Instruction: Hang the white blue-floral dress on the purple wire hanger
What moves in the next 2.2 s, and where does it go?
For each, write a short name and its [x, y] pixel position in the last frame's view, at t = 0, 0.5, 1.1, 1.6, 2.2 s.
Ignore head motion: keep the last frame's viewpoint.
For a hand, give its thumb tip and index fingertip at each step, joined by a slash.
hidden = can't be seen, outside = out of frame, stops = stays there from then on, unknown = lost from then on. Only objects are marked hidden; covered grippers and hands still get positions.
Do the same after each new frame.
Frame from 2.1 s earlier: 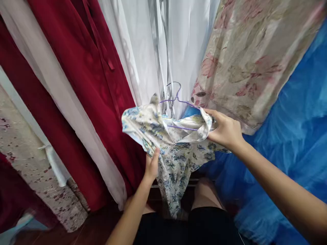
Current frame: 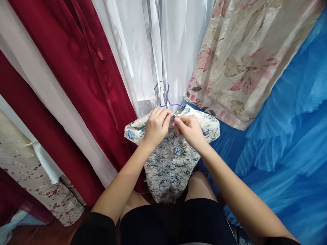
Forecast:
white blue-floral dress: [172, 150] [176, 145] [185, 157] [194, 162] [183, 184]
left hand: [172, 113]/[174, 116] [132, 133]/[134, 133] [154, 158]/[155, 159] [178, 162]/[182, 164] [172, 198]/[171, 197]
right hand: [172, 120]/[171, 128] [171, 141]/[169, 149] [205, 157]/[203, 161] [195, 160]/[186, 166] [189, 162]/[193, 168]

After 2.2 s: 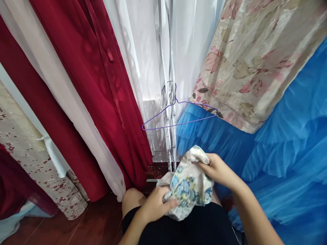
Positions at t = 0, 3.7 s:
right hand: [195, 163]/[199, 169] [187, 179]/[185, 185]

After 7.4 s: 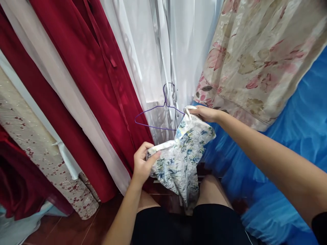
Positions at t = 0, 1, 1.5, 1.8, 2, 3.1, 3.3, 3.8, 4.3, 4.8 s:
white blue-floral dress: [183, 157] [181, 145] [140, 207] [132, 207] [180, 158] [183, 164] [181, 164] [178, 155] [181, 156] [185, 154]
purple wire hanger: [167, 116] [169, 108] [128, 149] [152, 147] [193, 113] [183, 136] [179, 144] stops
left hand: [160, 153]/[155, 154] [150, 117]/[147, 121] [145, 116]/[155, 134] [190, 128]/[188, 130] [149, 126]/[163, 129] [175, 177]/[169, 166] [175, 179]/[169, 168] [180, 190]/[177, 176] [180, 184]/[174, 172] [191, 180]/[190, 182]

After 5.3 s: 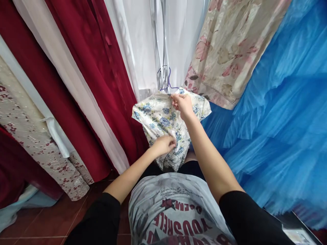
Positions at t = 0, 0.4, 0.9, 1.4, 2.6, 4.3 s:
white blue-floral dress: [170, 126] [171, 131] [172, 134] [181, 146] [188, 152] [175, 129]
left hand: [174, 145]/[174, 145] [172, 93]/[172, 97] [139, 111]/[143, 115] [183, 119]/[183, 121] [164, 150]/[155, 148] unknown
right hand: [172, 95]/[174, 99] [172, 100]/[174, 106] [170, 123]/[171, 128] [190, 120]/[183, 127] [198, 139]/[191, 140] [203, 92]/[196, 98]

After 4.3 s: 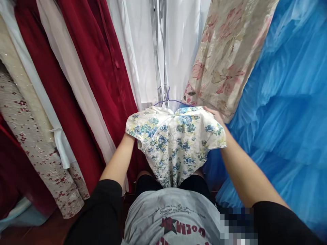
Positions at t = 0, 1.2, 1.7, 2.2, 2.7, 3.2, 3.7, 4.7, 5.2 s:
white blue-floral dress: [175, 142] hidden hidden [160, 144] [161, 142] stops
purple wire hanger: [170, 104] hidden hidden [160, 113] stops
right hand: [199, 108]/[193, 112] [191, 160]/[166, 134] [176, 149]/[166, 138] [171, 149]/[174, 153] [167, 147]/[169, 152] [171, 152]/[173, 157] [174, 154]/[175, 152] [168, 132]/[168, 139] [162, 119]/[166, 123]

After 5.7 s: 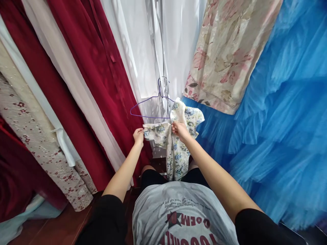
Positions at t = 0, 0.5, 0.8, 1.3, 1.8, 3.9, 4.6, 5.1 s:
white blue-floral dress: [177, 137] [162, 159] [161, 159] [190, 140] [174, 137] [167, 132] [172, 138] [172, 140]
purple wire hanger: [160, 106] [160, 106] [160, 106] [160, 106] [160, 106] [177, 100] [170, 107] [170, 107]
left hand: [146, 129]/[144, 130] [172, 127]/[172, 127] [168, 128]/[167, 127] [173, 152]/[169, 155] [162, 127]/[157, 132] [148, 113]/[155, 114] [169, 157]/[165, 147] [156, 150]/[145, 143]
right hand: [170, 123]/[172, 128] [166, 142]/[170, 138] [165, 140]/[167, 137] [200, 104]/[202, 106] [175, 99]/[178, 104] [192, 114]/[195, 104] [205, 127]/[210, 120] [178, 141]/[179, 149]

